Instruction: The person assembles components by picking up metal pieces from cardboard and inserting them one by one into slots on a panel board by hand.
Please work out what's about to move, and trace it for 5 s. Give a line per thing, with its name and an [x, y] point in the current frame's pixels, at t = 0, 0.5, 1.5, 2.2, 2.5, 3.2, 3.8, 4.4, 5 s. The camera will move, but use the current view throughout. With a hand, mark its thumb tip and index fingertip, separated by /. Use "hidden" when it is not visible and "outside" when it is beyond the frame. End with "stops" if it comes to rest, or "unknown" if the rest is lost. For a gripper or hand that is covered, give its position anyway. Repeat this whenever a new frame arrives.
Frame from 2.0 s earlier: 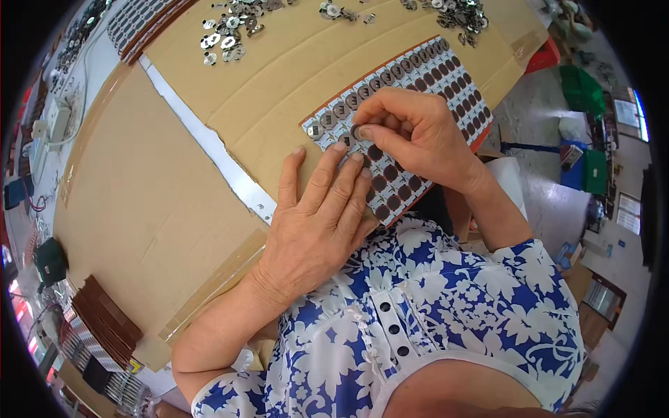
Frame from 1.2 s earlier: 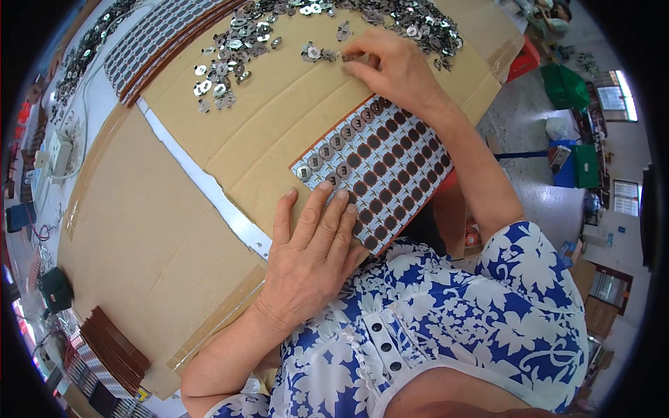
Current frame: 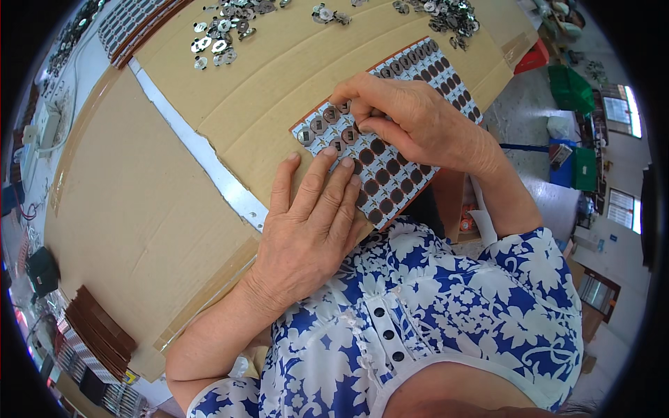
small metal piece: hidden hidden [400, 11] [380, 51] [377, 123] stops
small metal piece: hidden hidden hidden hidden hidden hidden [347, 23] [396, 154] [380, 229]
left hand: [351, 224]/[354, 180] [360, 225]/[354, 181] [349, 222]/[349, 186] [345, 223]/[347, 190] [352, 223]/[358, 183] [367, 246]/[363, 189] unknown
right hand: [362, 123]/[345, 105] [366, 128]/[372, 120] [397, 14]/[396, 26] [384, 51]/[382, 48] [382, 125]/[372, 124] [379, 128]/[382, 121] [357, 20]/[349, 9] [403, 157]/[394, 156] [390, 217]/[385, 206]

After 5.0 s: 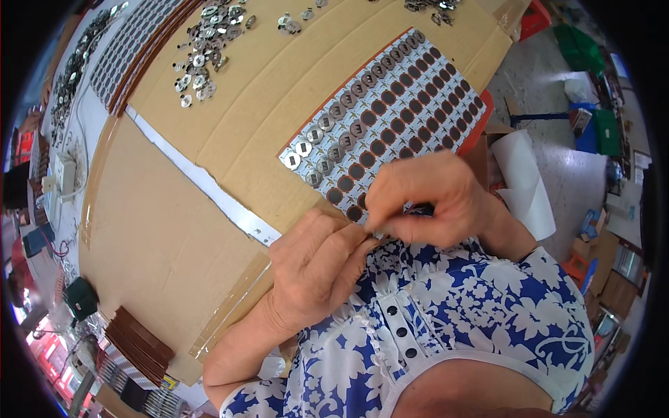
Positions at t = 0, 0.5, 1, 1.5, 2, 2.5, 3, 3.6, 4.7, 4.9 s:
small metal piece: [371, 232] [371, 117] [334, 122] stops
small metal piece: hidden hidden hidden outside [343, 106] [342, 103] [345, 103] [348, 105] stops
small metal piece: hidden hidden hidden hidden hidden hidden hidden hidden [363, 68] [367, 95]
left hand: [365, 240]/[361, 228] [377, 252]/[370, 187] [368, 245]/[358, 188] [362, 240]/[339, 182] [356, 243]/[336, 184] [358, 240]/[338, 181] [356, 240]/[337, 180] [359, 244]/[341, 182] [366, 260]/[344, 200] [362, 256]/[339, 194]
right hand: [382, 218]/[372, 209] [373, 115]/[365, 109] [366, 113]/[362, 110] [323, 10]/[323, 2] [360, 107]/[352, 102] [357, 110]/[346, 99] [354, 112]/[353, 98] [360, 112]/[357, 97] [369, 71]/[357, 64] [372, 96]/[364, 92]

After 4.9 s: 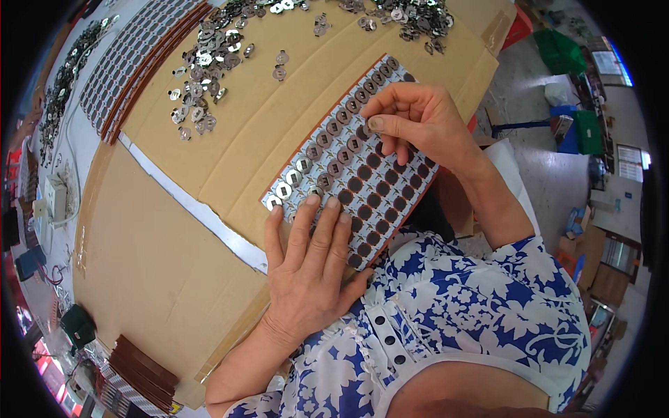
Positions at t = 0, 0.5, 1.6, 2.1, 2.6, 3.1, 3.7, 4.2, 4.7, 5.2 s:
small metal piece: [367, 125] [358, 130] [359, 139] stops
small metal piece: [279, 73] [279, 73] [276, 73] [279, 78] [351, 84] [366, 122] [364, 120] [372, 132] stops
small metal piece: [282, 59] [282, 59] [282, 59] [282, 59] [282, 59] [282, 59] [282, 59] [283, 57] [375, 97] [374, 114]
right hand: [371, 124]/[363, 120] [364, 123]/[361, 115] [295, 72]/[290, 67] [310, 67]/[308, 58] [352, 86]/[348, 84] [370, 120]/[368, 113] [371, 117]/[369, 112] [297, 55]/[290, 48] [379, 96]/[373, 92] [372, 114]/[371, 111]

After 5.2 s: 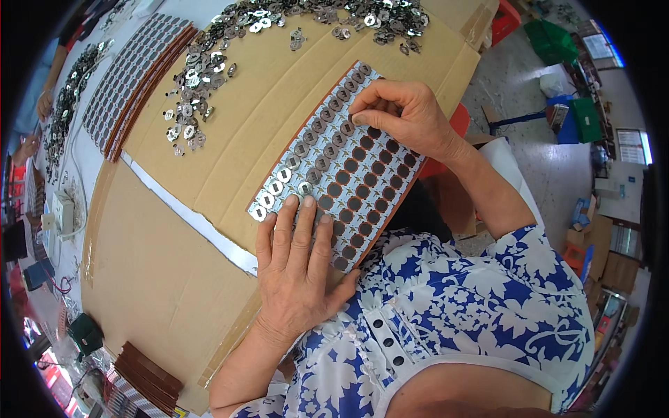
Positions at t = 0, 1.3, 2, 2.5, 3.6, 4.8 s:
small metal piece: hidden [288, 78] [363, 117] stops
small metal piece: hidden hidden hidden hidden [322, 57] [370, 101]
left hand: [352, 272]/[326, 216] [367, 280]/[335, 222] [351, 277]/[330, 219] [361, 274]/[326, 203] [355, 267]/[328, 197] [357, 267]/[323, 200]
right hand: [357, 119]/[356, 117] [298, 77]/[292, 70] [371, 112]/[366, 113] [369, 120]/[366, 115] [322, 52]/[311, 54] [376, 105]/[371, 101]

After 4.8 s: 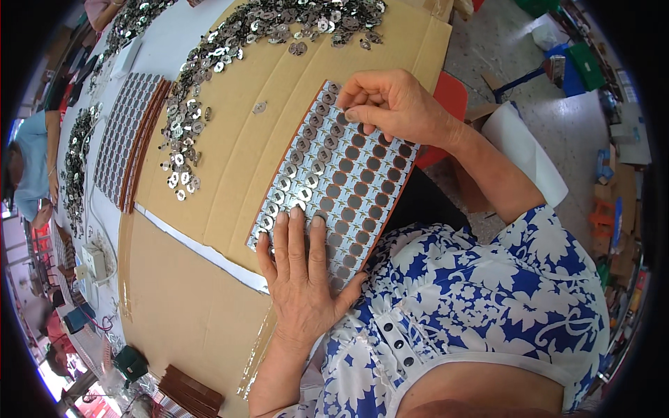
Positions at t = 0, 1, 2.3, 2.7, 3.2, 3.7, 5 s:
panel board with slots: [334, 186] [334, 186] [334, 186] [334, 186] [334, 186] [334, 186] [327, 204]
small metal piece: [259, 108] [259, 108] [325, 82] [354, 105] [354, 105] [343, 121] hidden
small metal piece: hidden hidden hidden hidden hidden [352, 54] [357, 73]
right hand: [350, 116]/[345, 112] [359, 122]/[350, 116] [325, 80]/[321, 81] [359, 102]/[348, 99] [361, 105]/[357, 103] [369, 52]/[358, 42] [356, 75]/[358, 68]

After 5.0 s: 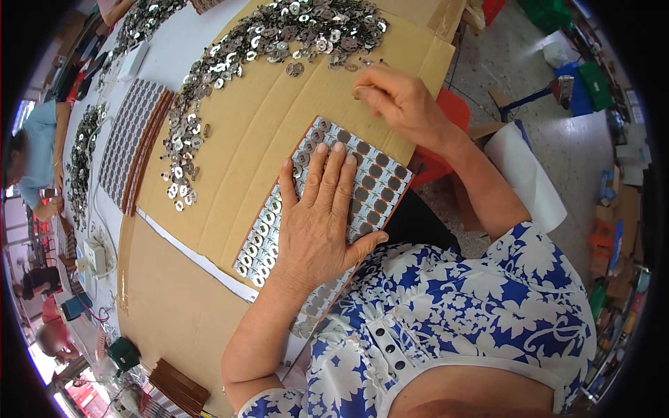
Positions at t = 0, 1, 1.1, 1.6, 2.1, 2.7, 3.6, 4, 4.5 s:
panel board with slots: [322, 217] [323, 215] [323, 215] [315, 205] [287, 199] [302, 197] [306, 207] stops
small metal piece: [356, 94] [345, 138] [346, 139] [323, 124] [323, 124] hidden hidden hidden hidden
small metal piece: hidden hidden hidden [377, 64] [347, 69] [227, 181] [252, 254] [263, 259] [294, 247]
small metal piece: hidden hidden hidden hidden hidden hidden [247, 254] [243, 250] [259, 242]
left hand: [385, 235]/[349, 157] [389, 241]/[352, 162] [386, 240]/[353, 162] [377, 222]/[331, 148] [344, 211]/[309, 151] [332, 290]/[303, 254] [249, 262]/[241, 254] [245, 260]/[237, 251] [258, 252]/[255, 235]
right hand: [355, 95]/[358, 89] [353, 136]/[350, 131] [353, 139]/[353, 134] [385, 72]/[384, 63] [350, 67]/[343, 68] [233, 179]/[222, 171] [258, 248]/[245, 245] [269, 252]/[259, 251] [302, 238]/[292, 239]

